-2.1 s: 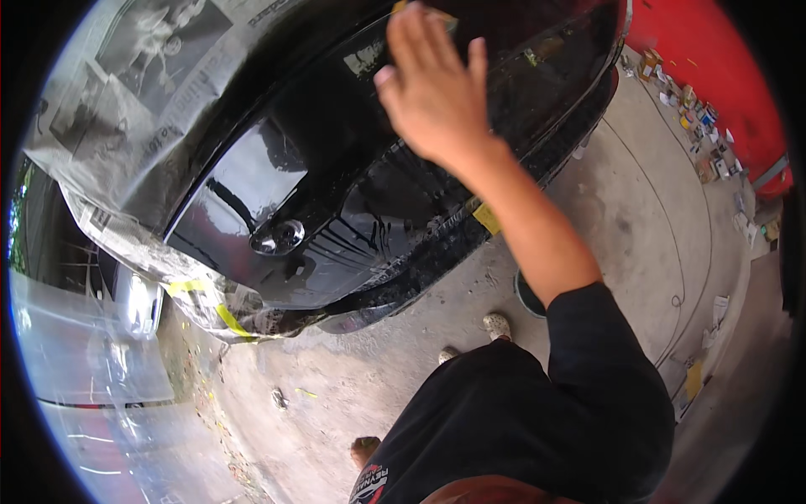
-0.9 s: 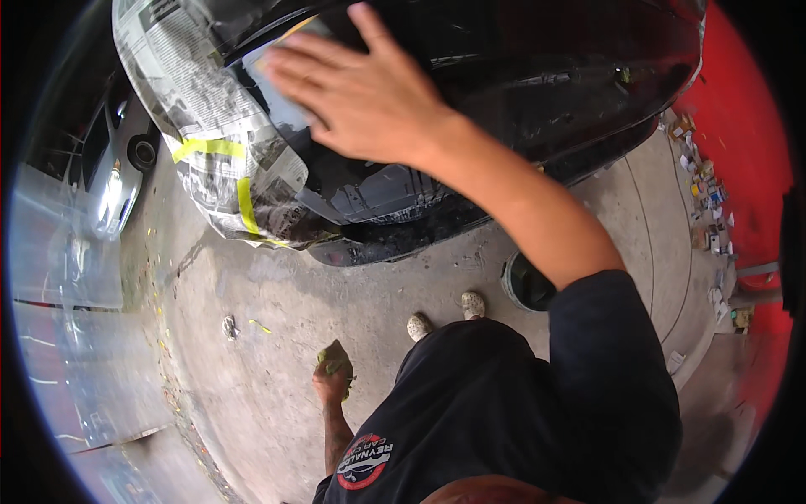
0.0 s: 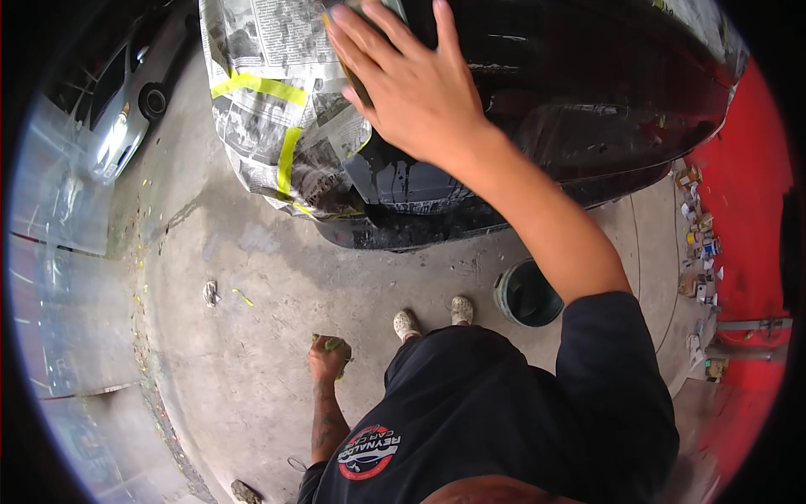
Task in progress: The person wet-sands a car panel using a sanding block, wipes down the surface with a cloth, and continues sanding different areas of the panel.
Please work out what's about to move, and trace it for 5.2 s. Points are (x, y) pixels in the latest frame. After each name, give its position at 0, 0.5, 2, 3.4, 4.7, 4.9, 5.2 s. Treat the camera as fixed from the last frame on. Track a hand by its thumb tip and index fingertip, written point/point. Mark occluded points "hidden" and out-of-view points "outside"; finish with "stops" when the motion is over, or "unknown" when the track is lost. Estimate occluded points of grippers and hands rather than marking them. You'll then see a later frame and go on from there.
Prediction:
yellow sanding block with gray sandpaper: (363, 48) (379, 69) (370, 58) (394, 91) (583, 76) hidden hidden
green cloth: (334, 352) (331, 351) (331, 345) (328, 329) (317, 362) hidden hidden
left hand: (341, 347)/(335, 345) (339, 352)/(333, 347) (339, 341)/(333, 339) (335, 333)/(329, 326) (324, 356)/(320, 353) unknown
right hand: (359, 105)/(338, 44) (374, 124)/(368, 60) (360, 131)/(352, 59) (382, 146)/(379, 81) (560, 93)/(598, 66) (613, 93)/(644, 84) (621, 86)/(652, 78)

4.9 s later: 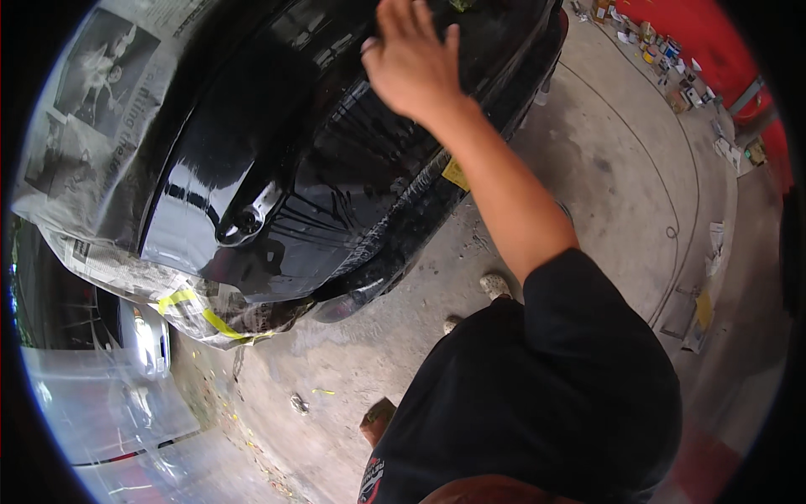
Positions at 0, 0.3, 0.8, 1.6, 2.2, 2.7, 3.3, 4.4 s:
yellow sanding block with gray sandpaper: hidden hidden hidden outside hidden hidden outside (568, 159)
green cloth: hidden hidden hidden hidden hidden hidden (374, 383) outside
right hand: (358, 54)/(378, 6) (362, 36)/outside outside outside outside outside outside (568, 161)/(564, 141)

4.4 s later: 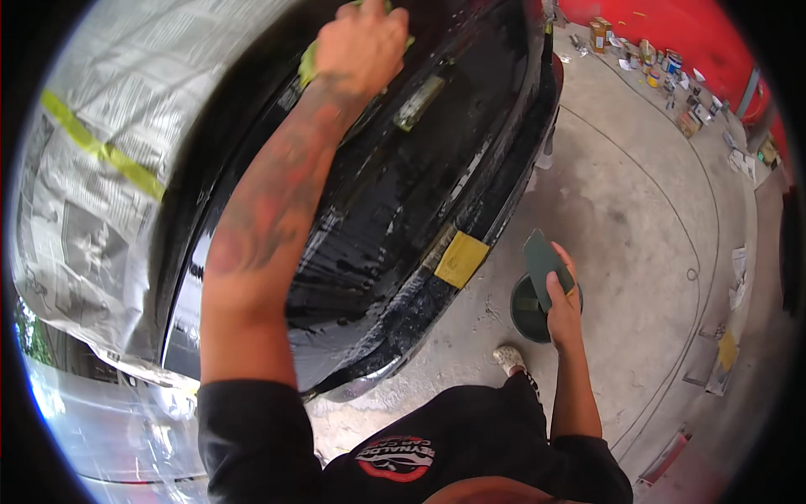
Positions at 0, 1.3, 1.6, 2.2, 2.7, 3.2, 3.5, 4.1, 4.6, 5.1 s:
yellow sanding block with gray sandpaper: (547, 268) (293, 129) (240, 203) (221, 252) (201, 316) (197, 355) (230, 365) (194, 355) (203, 365) (240, 336)
green cloth: (338, 53) (298, 441) (340, 461) (351, 470) (353, 462) (363, 475) (370, 476) (370, 478) (363, 460) (378, 476)
left hand: (392, 44)/(385, 27) (307, 442)/(298, 437) (345, 455)/(339, 455) (354, 461)/(349, 462) (360, 453)/(352, 454) (364, 467)/(360, 468) (371, 469)/(366, 470) (370, 470)/(366, 472) (366, 455)/(360, 454) (377, 472)/(372, 470)
right hand: (545, 273)/(545, 245) (286, 170)/(275, 119) (239, 259)/(217, 216) (244, 282)/(201, 257) (236, 343)/(189, 329) (222, 369)/(185, 355) (248, 377)/(211, 371) (213, 369)/(173, 351) (223, 385)/(191, 371) (266, 359)/(220, 341)

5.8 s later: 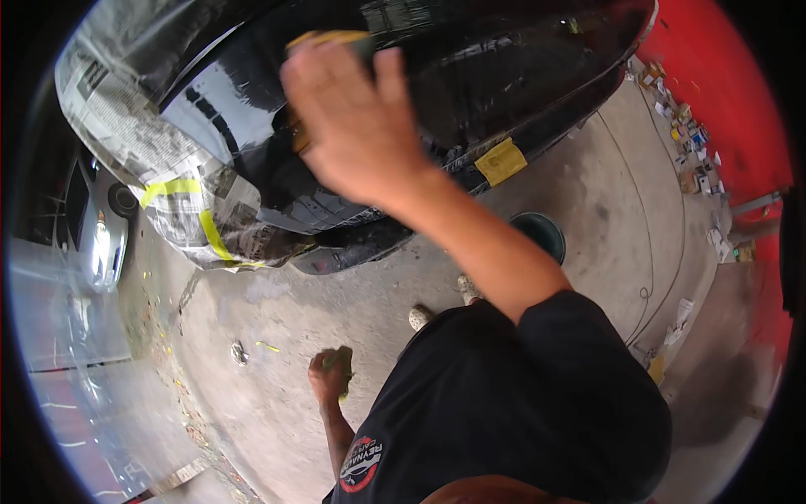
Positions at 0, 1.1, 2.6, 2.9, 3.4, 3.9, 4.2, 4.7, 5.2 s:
yellow sanding block with gray sandpaper: (327, 76) (327, 59) (575, 9) outside outside outside outside outside outside
left hand: (338, 356)/(334, 351) (344, 357)/(341, 351) (357, 370)/(349, 370) (360, 369)/(353, 370) (362, 363)/(357, 366) (365, 357)/(361, 361) (363, 360)/(360, 364) (365, 372)/(365, 377) (352, 354)/(347, 352)
right hand: (317, 136)/(308, 72) (324, 99)/(313, 42) (545, 5)/outside outside outside outside outside outside (466, 17)/outside

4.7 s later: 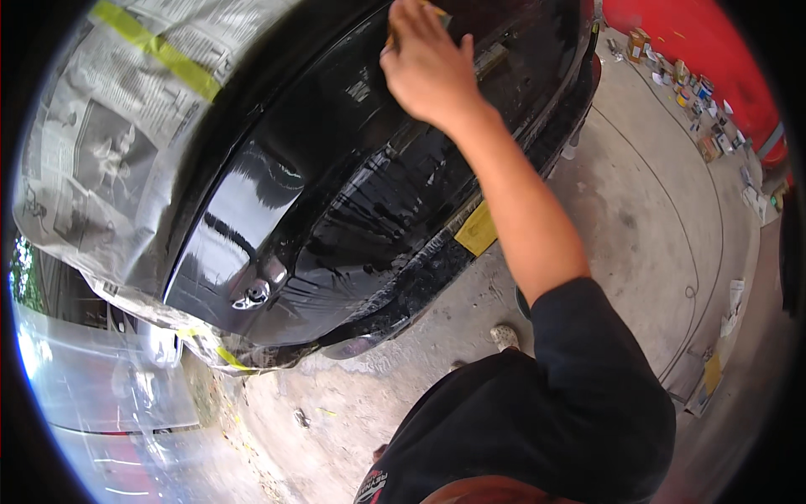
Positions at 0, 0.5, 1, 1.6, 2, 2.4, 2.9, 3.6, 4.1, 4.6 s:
yellow sanding block with gray sandpaper: (419, 28) (335, 98) (312, 120) (286, 146) (380, 51) (372, 81) (362, 119) (408, 89) (439, 72) (238, 296)
left hand: (392, 436)/(393, 440) (378, 422)/(375, 420) (391, 441)/(391, 444) (381, 430)/(379, 432) (386, 441)/(384, 442) (389, 441)/(389, 442) (383, 430)/(382, 429) (388, 431)/(384, 434) (385, 429)/(384, 431) (381, 413)/(378, 410)
right hand: (387, 49)/(406, 2) (341, 147)/(314, 91) outside (285, 189)/(268, 135) (375, 86)/(373, 22) outside (342, 170)/(347, 102) outside (420, 101)/(424, 49) (259, 319)/(227, 295)

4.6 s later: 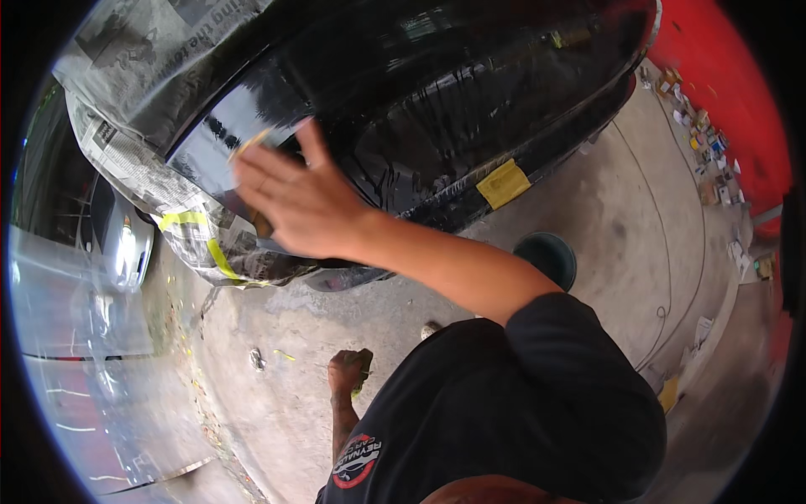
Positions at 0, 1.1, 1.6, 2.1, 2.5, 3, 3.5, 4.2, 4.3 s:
yellow sanding block with gray sandpaper: (262, 174) (302, 86) (241, 132) (237, 164) (235, 187) (466, 36) (267, 183) (237, 178) (253, 189)
green cloth: (356, 365) (366, 401) (361, 397) (369, 403) (360, 376) (363, 403) (364, 387) (370, 383) (370, 383)
left hand: (360, 357)/(356, 354) (369, 392)/(368, 395) (366, 385)/(362, 388) (371, 398)/(368, 397) (363, 367)/(363, 372) (368, 393)/(365, 394) (366, 381)/(363, 381) (373, 374)/(369, 375) (374, 374)/(370, 376)
right hand: (278, 207)/(249, 168) (294, 132)/(266, 68) (256, 172)/(224, 129) (422, 64)/(427, 10) (245, 225)/(217, 182) (439, 76)/(440, 25) (290, 226)/(242, 188) (265, 212)/(215, 182) (276, 219)/(229, 191)

